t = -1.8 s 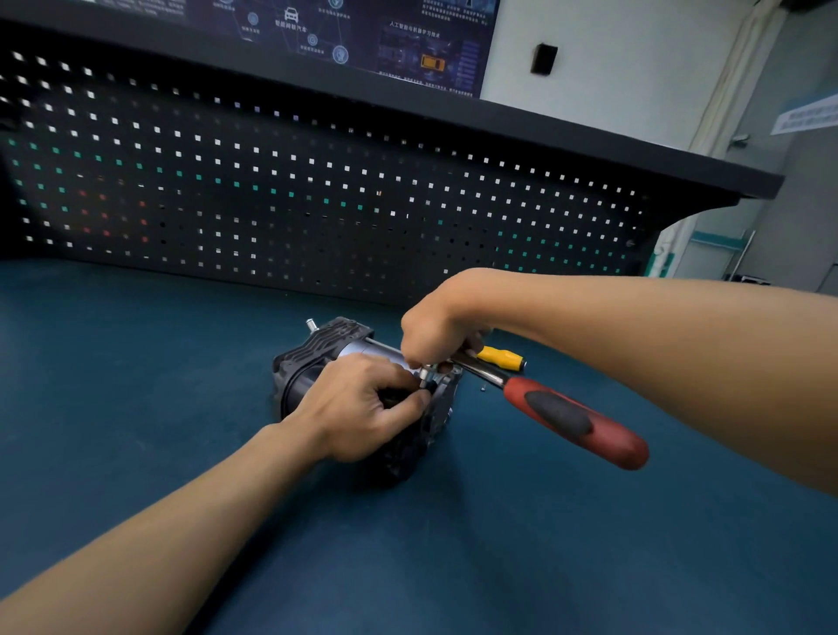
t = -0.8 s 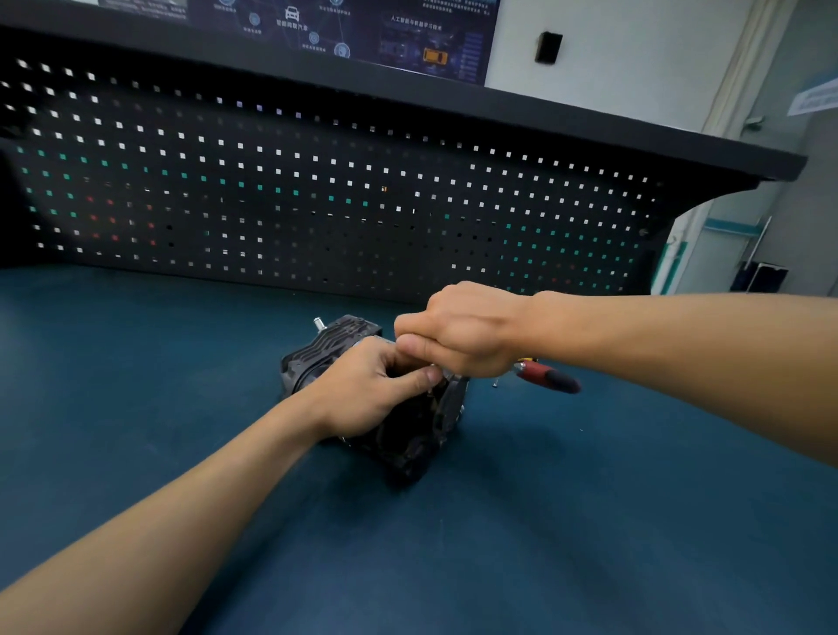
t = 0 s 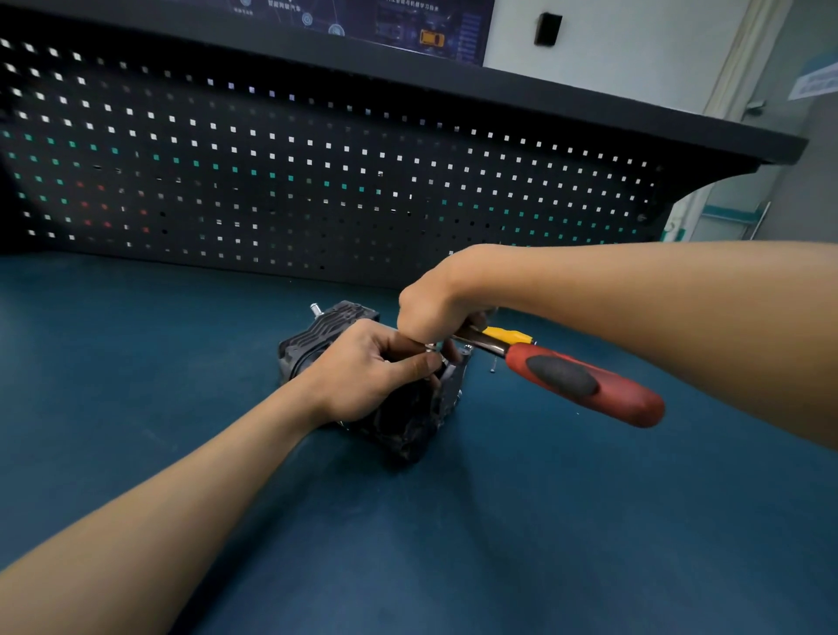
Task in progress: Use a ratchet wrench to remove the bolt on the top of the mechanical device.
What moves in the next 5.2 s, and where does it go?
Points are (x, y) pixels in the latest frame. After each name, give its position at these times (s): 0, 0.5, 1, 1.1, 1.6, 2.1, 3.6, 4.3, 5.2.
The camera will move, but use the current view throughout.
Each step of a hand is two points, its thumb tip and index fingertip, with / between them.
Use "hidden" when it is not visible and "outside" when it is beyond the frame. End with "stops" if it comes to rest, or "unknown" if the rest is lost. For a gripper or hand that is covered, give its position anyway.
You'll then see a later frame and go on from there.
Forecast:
ratchet wrench with red and black handle: (534, 364) (547, 353) (541, 364) (540, 366) (535, 376) (550, 361) (519, 362) hidden (501, 371)
left hand: (438, 357)/(435, 378) (445, 356)/(430, 379) (439, 349)/(408, 376) (436, 345)/(415, 373) (438, 351)/(436, 369) (440, 351)/(436, 374) (442, 354)/(432, 374) (445, 354)/(437, 368) (450, 353)/(449, 368)
right hand: (420, 335)/(437, 355) (386, 316)/(432, 336) (392, 318)/(397, 316) (390, 314)/(387, 320) (393, 315)/(421, 343) (409, 323)/(427, 334) (415, 328)/(428, 339) (396, 309)/(417, 314) (425, 332)/(443, 348)

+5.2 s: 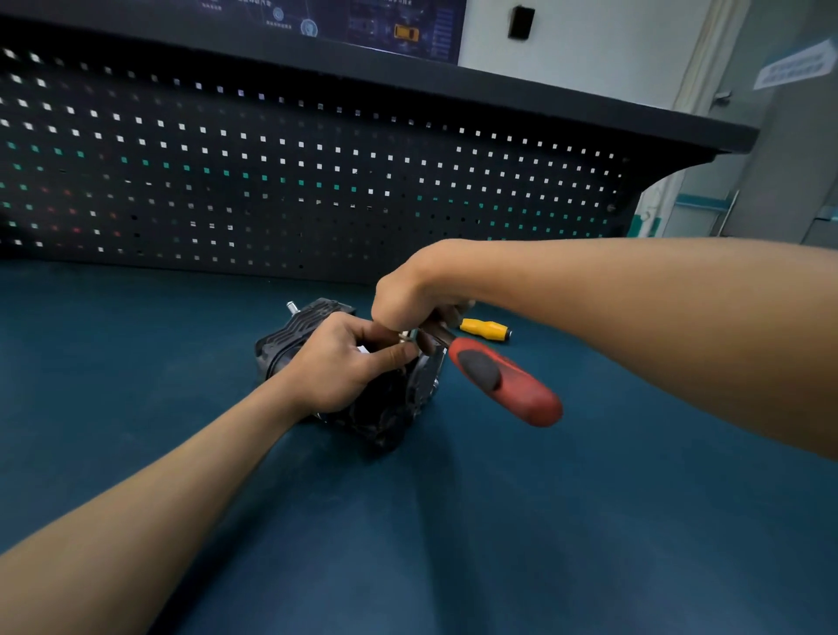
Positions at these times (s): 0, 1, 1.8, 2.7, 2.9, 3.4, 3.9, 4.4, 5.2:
ratchet wrench with red and black handle: (471, 359) hidden (456, 331) (416, 326) (409, 327) (400, 313) (404, 326) (410, 318) (420, 305)
left hand: (419, 343)/(419, 358) (415, 343)/(403, 368) (410, 342)/(416, 361) (411, 339)/(414, 358) (409, 337)/(420, 346) (405, 333)/(422, 342) (412, 330)/(420, 346) stops
right hand: (398, 325)/(415, 340) (370, 307)/(367, 310) (401, 298)/(403, 323) (407, 299)/(457, 325) (403, 299)/(433, 337) (400, 311)/(388, 320) (388, 308)/(399, 333) (377, 304)/(431, 317) (382, 298)/(398, 328)

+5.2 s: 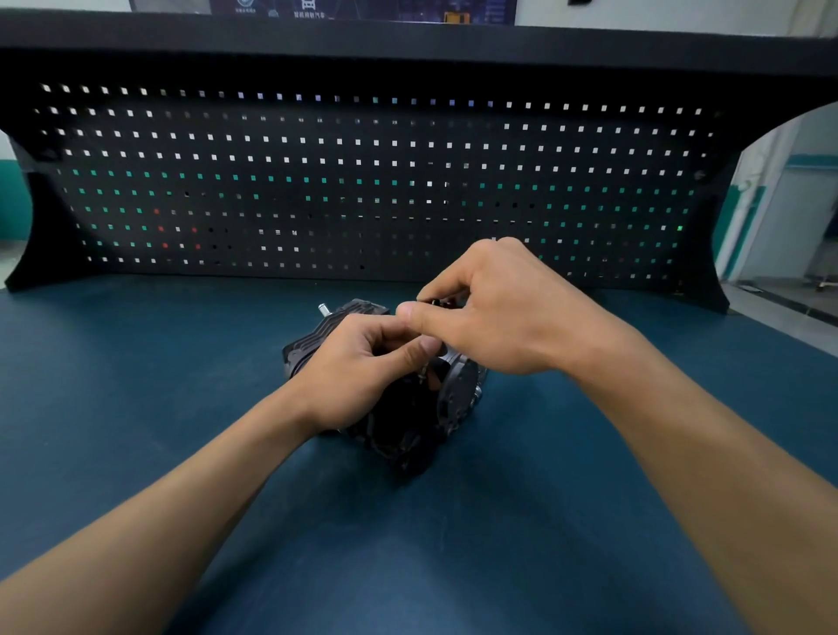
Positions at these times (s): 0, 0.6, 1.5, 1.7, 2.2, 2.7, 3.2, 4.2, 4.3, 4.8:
ratchet wrench with red and black handle: (443, 304) (397, 284) (354, 285) (361, 282) (395, 299) (432, 318) (422, 318) (338, 299) (340, 294) (420, 309)
left hand: (437, 336)/(449, 354) (438, 336)/(445, 361) (434, 338)/(423, 350) (438, 338)/(420, 352) (447, 342)/(447, 366) (433, 357)/(435, 380) (423, 356)/(434, 363) (411, 347)/(416, 337) (412, 343)/(422, 334) (437, 347)/(429, 360)
right hand: (396, 298)/(419, 332) (385, 295)/(413, 325) (356, 293)/(388, 338) (355, 289)/(392, 340) (378, 295)/(426, 321) (388, 317)/(455, 325) (351, 349)/(413, 324) (330, 298)/(362, 334) (331, 297)/(368, 337) (370, 292)/(411, 291)

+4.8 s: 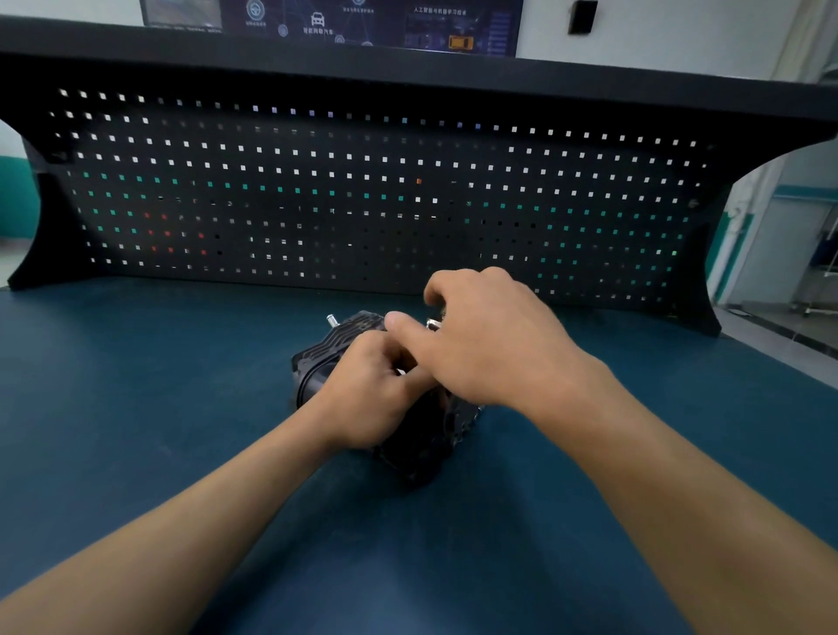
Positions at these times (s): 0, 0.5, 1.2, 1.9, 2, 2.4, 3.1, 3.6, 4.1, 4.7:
ratchet wrench with red and black handle: (433, 325) (645, 392) (432, 327) (390, 296) (392, 295) (405, 277) (694, 445) (503, 366) (372, 311) (426, 325)
left hand: (448, 361)/(442, 374) (438, 368)/(420, 397) (421, 373)/(456, 375) (429, 373)/(427, 397) (423, 371)/(426, 395) (428, 366)/(413, 387) (425, 375)/(420, 401) (424, 373)/(449, 386) (431, 368)/(443, 372) (441, 361)/(447, 380)
right hand: (388, 306)/(424, 307) (390, 319)/(455, 327) (385, 351)/(392, 284) (369, 338)/(371, 282) (370, 337)/(374, 281) (365, 321)/(395, 298) (392, 326)/(453, 333) (352, 338)/(406, 339) (331, 331)/(374, 346) (370, 305)/(419, 330)

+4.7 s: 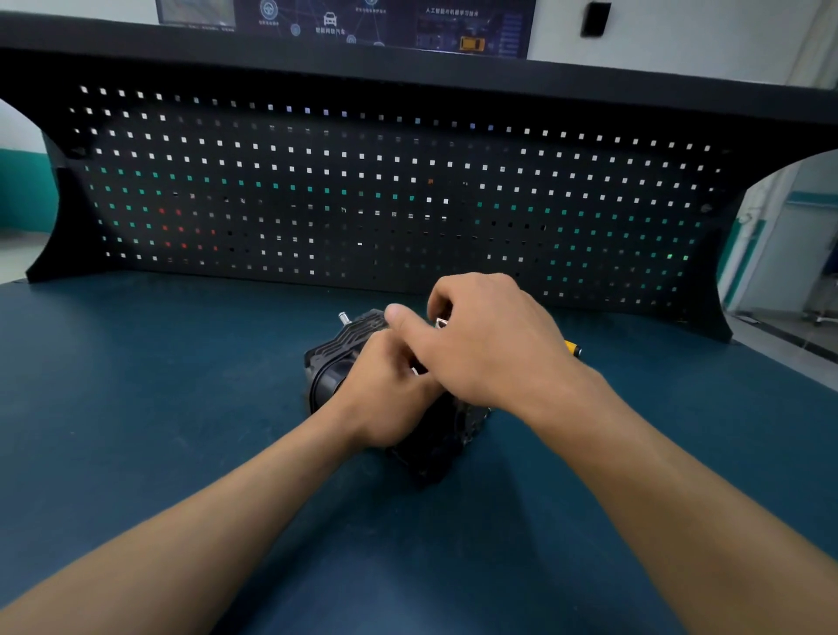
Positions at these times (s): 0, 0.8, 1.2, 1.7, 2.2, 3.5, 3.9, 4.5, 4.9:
ratchet wrench with red and black handle: (441, 323) (444, 320) (446, 318) (368, 298) (377, 296) (660, 381) (462, 323) (451, 275) (532, 324)
left hand: (455, 360)/(461, 379) (462, 356)/(456, 384) (457, 346)/(456, 368) (454, 344)/(466, 334) (456, 350)/(453, 366) (459, 362)/(459, 391) (467, 360)/(463, 379) (440, 359)/(454, 375) (447, 360)/(442, 390)
right hand: (387, 302)/(434, 328) (408, 303)/(457, 330) (379, 292)/(420, 332) (369, 290)/(390, 327) (383, 284)/(392, 320) (417, 314)/(462, 328) (395, 311)/(449, 343) (369, 317)/(414, 337) (379, 313)/(424, 313)

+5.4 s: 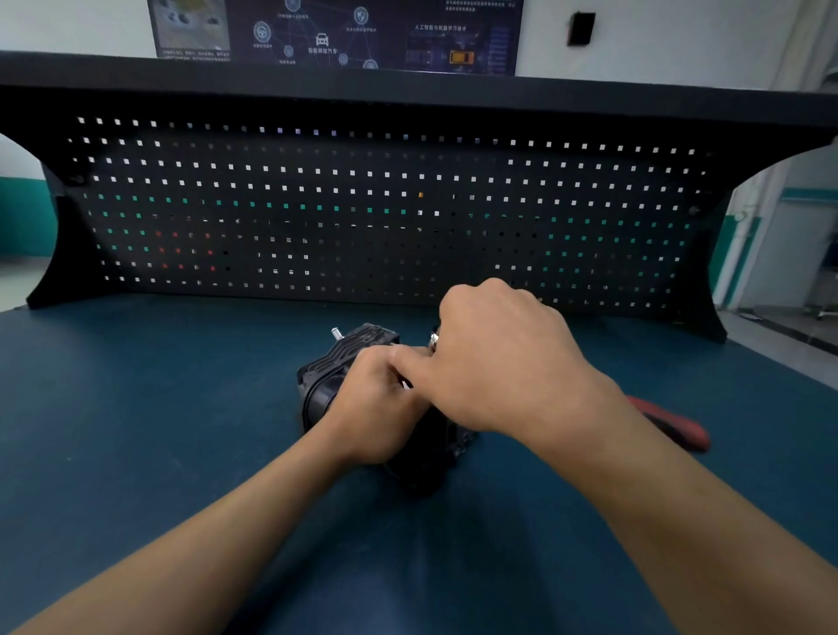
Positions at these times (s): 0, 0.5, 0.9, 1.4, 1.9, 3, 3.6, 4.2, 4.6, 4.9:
ratchet wrench with red and black handle: (644, 412) (461, 284) (381, 300) (397, 297) (636, 369) (431, 328) (445, 353) (575, 418) (484, 346) (407, 317)
left hand: (430, 384)/(424, 413) (434, 374)/(460, 393) (443, 362)/(463, 354) (448, 365)/(448, 393) (454, 365)/(440, 398) (437, 358)/(435, 384) (452, 358)/(458, 381) (457, 362)/(461, 392) (465, 364)/(459, 387) (450, 349)/(449, 390)
right hand: (393, 338)/(453, 347) (359, 338)/(399, 354) (341, 333)/(389, 350) (366, 311)/(395, 339) (404, 309)/(442, 322) (366, 312)/(397, 346) (414, 312)/(466, 348) (431, 361)/(479, 373) (488, 359)/(444, 348) (439, 357)/(392, 346)

